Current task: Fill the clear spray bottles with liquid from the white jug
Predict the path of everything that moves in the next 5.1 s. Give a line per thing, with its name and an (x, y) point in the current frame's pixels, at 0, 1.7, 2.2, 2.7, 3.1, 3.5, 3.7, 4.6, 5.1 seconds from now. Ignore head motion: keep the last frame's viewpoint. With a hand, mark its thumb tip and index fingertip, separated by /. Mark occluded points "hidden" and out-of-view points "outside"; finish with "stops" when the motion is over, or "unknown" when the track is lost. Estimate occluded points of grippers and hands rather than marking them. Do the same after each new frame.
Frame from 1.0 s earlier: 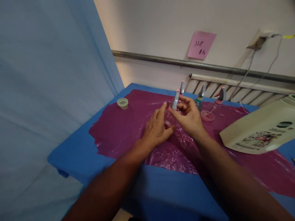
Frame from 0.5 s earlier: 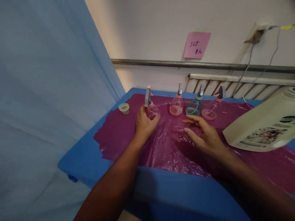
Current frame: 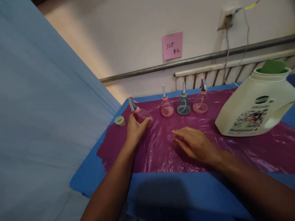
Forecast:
clear pink spray bottle: (143, 117) (141, 109) (136, 106) (141, 108) (145, 110) stops
clear pink spray bottle: (166, 107) (166, 107) (166, 107) (166, 107) (166, 107) (167, 106) (167, 107) (181, 132) (182, 133)
grey and pink spray head: (164, 92) (164, 92) (164, 92) (164, 92) (164, 92) (164, 92) (162, 90) (181, 116) (181, 118)
left hand: (149, 119)/(138, 112) (147, 114)/(135, 106) (141, 108)/(132, 104) unknown
right hand: (178, 140)/(171, 135) (175, 142)/(171, 139) (174, 143)/(170, 141) (173, 144)/(171, 142) (173, 143)/(171, 142) (176, 139)/(173, 138) (181, 132)/(176, 129) (182, 127)/(187, 115) (183, 127)/(188, 109)

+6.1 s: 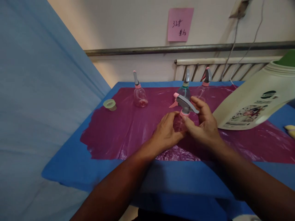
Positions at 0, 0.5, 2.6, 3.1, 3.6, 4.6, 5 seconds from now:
grey and pink spray head: (185, 104) (185, 104) (123, 141) (119, 134) (117, 127) stops
right hand: (182, 118)/(190, 98) (181, 119)/(190, 97) (136, 129)/(132, 133) (130, 128)/(126, 129) (183, 119)/(178, 108) unknown

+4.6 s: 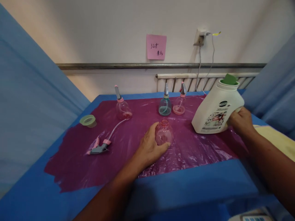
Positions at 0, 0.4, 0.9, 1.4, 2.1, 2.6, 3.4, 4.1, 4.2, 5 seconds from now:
clear pink spray bottle: (164, 134) (167, 135) (163, 133) (144, 128) (142, 122) (144, 121) (145, 119) stops
white jug with green spout: (219, 113) (225, 107) (210, 111) (199, 115) (193, 117) stops
left hand: (167, 143)/(159, 123) (170, 145)/(161, 124) (168, 144)/(157, 121) (149, 139)/(140, 119) (141, 133)/(140, 112) (142, 131)/(143, 109) (135, 129)/(144, 108) (136, 127)/(145, 107) (136, 127)/(145, 107) (134, 125)/(145, 107)

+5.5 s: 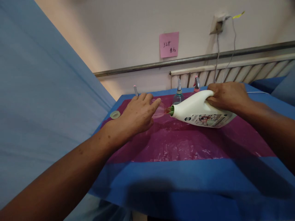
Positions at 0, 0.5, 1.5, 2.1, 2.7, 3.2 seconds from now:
left hand: (148, 116)/(158, 102) (148, 115)/(158, 103) (149, 114)/(158, 104) (149, 113)/(159, 104) (150, 110)/(161, 103) (151, 110)/(162, 102)

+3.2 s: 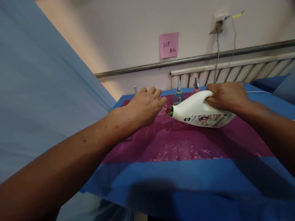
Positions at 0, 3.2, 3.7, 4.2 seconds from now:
clear pink spray bottle: (163, 110) (173, 118) hidden hidden
grey and pink spray head: hidden (128, 140) (128, 142) (139, 102)
white jug with green spout: (203, 110) hidden hidden (218, 112)
left hand: (151, 111)/(161, 102) (165, 118)/(162, 116) (178, 127)/(169, 113) unknown

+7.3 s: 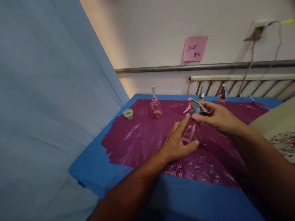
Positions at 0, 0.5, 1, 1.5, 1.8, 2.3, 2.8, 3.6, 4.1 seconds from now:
grey and pink spray head: (196, 107) (192, 107) (189, 106) (192, 108) (192, 108) (190, 107) (191, 107) (194, 108) (192, 107)
left hand: (199, 145)/(188, 115) (200, 146)/(191, 115) (196, 142)/(188, 114) (197, 144)/(187, 114) (197, 144)/(189, 114) (195, 142)/(186, 113) (195, 143)/(186, 114) (198, 145)/(188, 116) (195, 140)/(186, 114)
right hand: (192, 118)/(190, 108) (189, 117)/(191, 113) (193, 115)/(189, 113) (189, 118)/(191, 112) (188, 117)/(189, 113) (194, 113)/(188, 103) stops

